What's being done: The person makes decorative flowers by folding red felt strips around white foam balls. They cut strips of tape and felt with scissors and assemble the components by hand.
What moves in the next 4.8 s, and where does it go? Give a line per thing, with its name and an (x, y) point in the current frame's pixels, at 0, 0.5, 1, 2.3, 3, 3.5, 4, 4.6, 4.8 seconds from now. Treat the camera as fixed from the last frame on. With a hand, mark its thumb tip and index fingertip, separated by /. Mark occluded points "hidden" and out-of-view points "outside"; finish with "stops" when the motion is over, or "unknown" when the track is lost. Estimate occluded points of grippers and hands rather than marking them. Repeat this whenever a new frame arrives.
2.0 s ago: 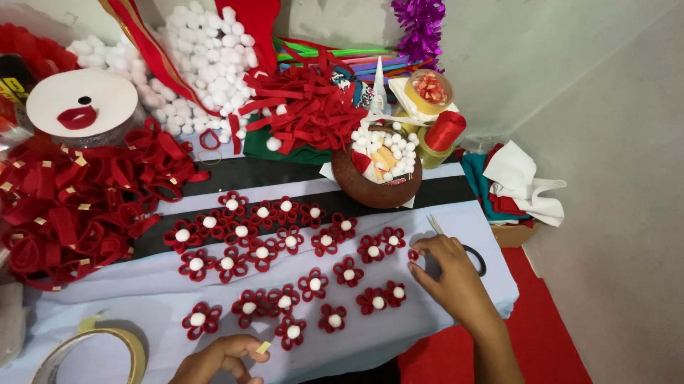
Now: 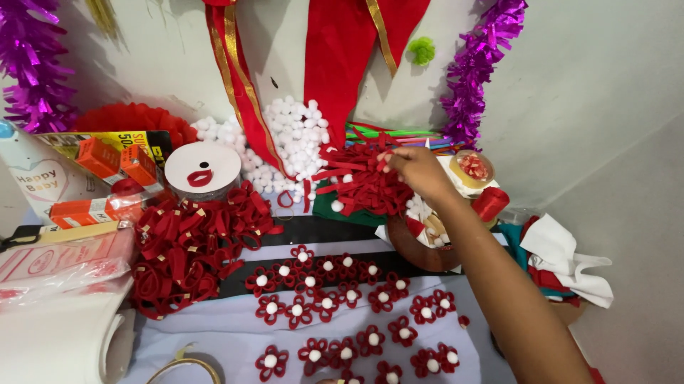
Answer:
narrow red felt strip: (385, 160) (367, 210) outside outside outside outside outside outside outside
small piece of yellowish tape: hidden hidden hidden (360, 364) (381, 369) hidden hidden hidden hidden
right hand: (388, 158)/(379, 167) (369, 205)/(370, 205) outside/(381, 379) (389, 369)/(383, 352) outside/(389, 363) outside/(396, 382) outside outside outside

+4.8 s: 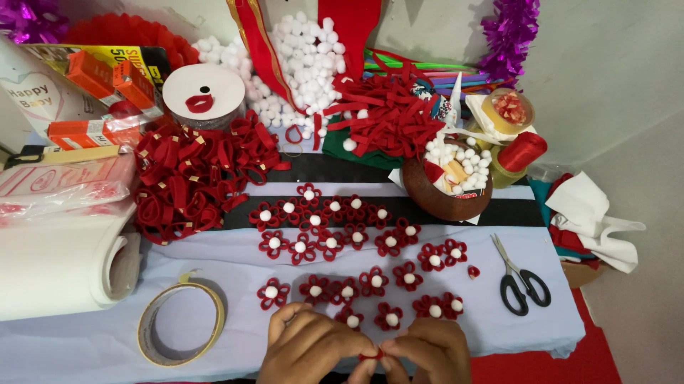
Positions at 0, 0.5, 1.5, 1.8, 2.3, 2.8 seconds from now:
narrow red felt strip: (372, 355) (378, 359) (378, 349) (372, 342) (373, 336) (382, 355)
left hand: (373, 346)/(370, 350) (371, 341)/(373, 343) (370, 358)/(375, 339) (371, 352)/(371, 342) (370, 348)/(366, 329) (373, 366)/(366, 335)
right hand: (381, 348)/(386, 343) (376, 357)/(382, 353) (397, 347)/(395, 358) (377, 341)/(383, 346) (375, 341)/(382, 347) (389, 359)/(387, 359)

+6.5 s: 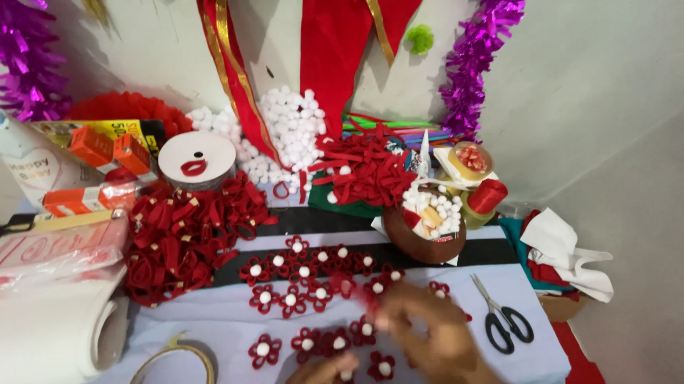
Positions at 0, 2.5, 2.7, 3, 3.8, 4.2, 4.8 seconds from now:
black-handled scissors: (499, 315) (405, 371) (420, 354) (427, 352) (419, 364) (419, 359) (424, 360)
wide red felt strip: (361, 295) outside outside (379, 381) outside outside outside
right hand: (387, 315)/(378, 321) outside outside outside/(374, 381) outside outside/(370, 376) (381, 383)/(370, 379)

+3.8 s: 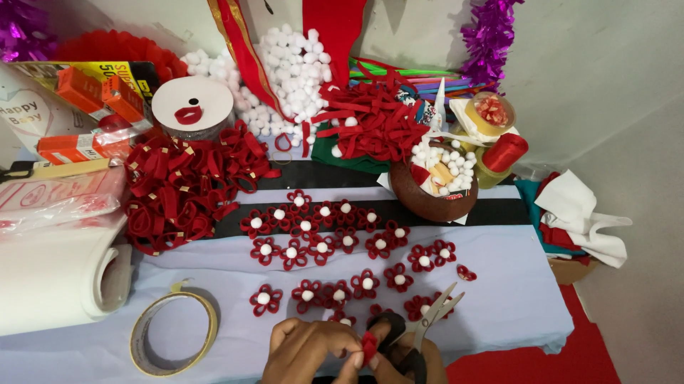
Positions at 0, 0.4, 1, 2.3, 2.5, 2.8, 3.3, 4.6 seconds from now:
black-handled scissors: (421, 327) (423, 324) (427, 324) (420, 334) (424, 339) (433, 340) (442, 334) (411, 379)
wide red felt strip: (369, 348) (370, 347) (379, 351) (374, 356) (372, 356) (370, 352) (371, 351) (353, 333)
left hand: (350, 346)/(355, 358) (367, 348)/(360, 346) (376, 361)/(379, 360) (373, 369)/(356, 367) (373, 369)/(365, 352) (370, 363)/(366, 355) (368, 360)/(361, 354) (352, 342)/(348, 337)
right hand: (366, 350)/(367, 344) (372, 345)/(370, 336) (381, 343)/(370, 339) (371, 354)/(374, 358) (370, 351)/(377, 360) (374, 350)/(387, 351) (393, 353)/(399, 343) outside/(435, 377)

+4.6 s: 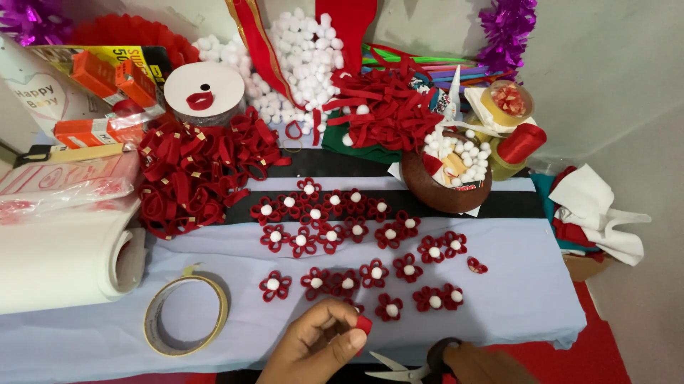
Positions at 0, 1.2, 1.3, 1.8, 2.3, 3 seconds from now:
black-handled scissors: (419, 371) (407, 367) (407, 367) (512, 347) (537, 284) (528, 281)
wide red felt strip: (363, 324) (367, 323) (366, 324) (351, 320) (358, 334) (302, 333)
left hand: (362, 334)/(358, 328) (366, 327)/(360, 332) (366, 327)/(360, 332) (348, 320)/(355, 319) (355, 333)/(355, 327) (299, 340)/(294, 335)
right hand: outside/(443, 371) (420, 365)/(451, 374) (416, 366)/(452, 376) (513, 354)/(514, 327) (542, 300)/(554, 301) (526, 292)/(540, 310)

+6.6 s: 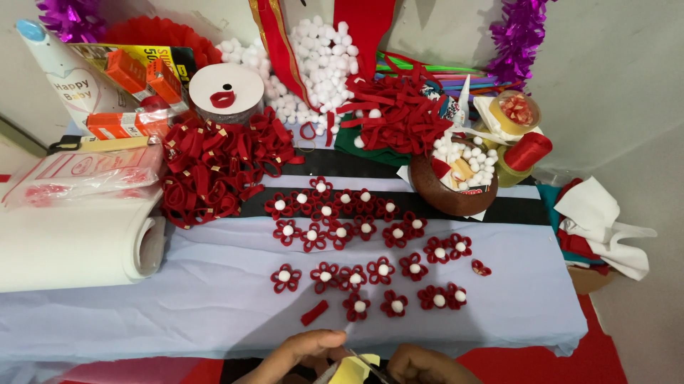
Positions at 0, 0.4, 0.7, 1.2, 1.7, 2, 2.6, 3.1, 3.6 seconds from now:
black-handled scissors: hidden (395, 364) (392, 369) (372, 357) (396, 351) (554, 285) (527, 284) (525, 282) (523, 278)
roll of yellowish tape: (342, 373) (289, 358) (195, 313) (190, 306) stops
small piece of yellowish tape: hidden (375, 329) (371, 333) (331, 348) (337, 320) (309, 311) (306, 297) (307, 300) (299, 306)
left hand: (333, 362)/(337, 355) (270, 346)/(291, 317) (229, 328)/(199, 273) (317, 362)/(320, 329) (326, 325)/(330, 313) (302, 319)/(303, 312) (303, 321)/(299, 298) (301, 321)/(301, 302) (293, 324)/(294, 305)

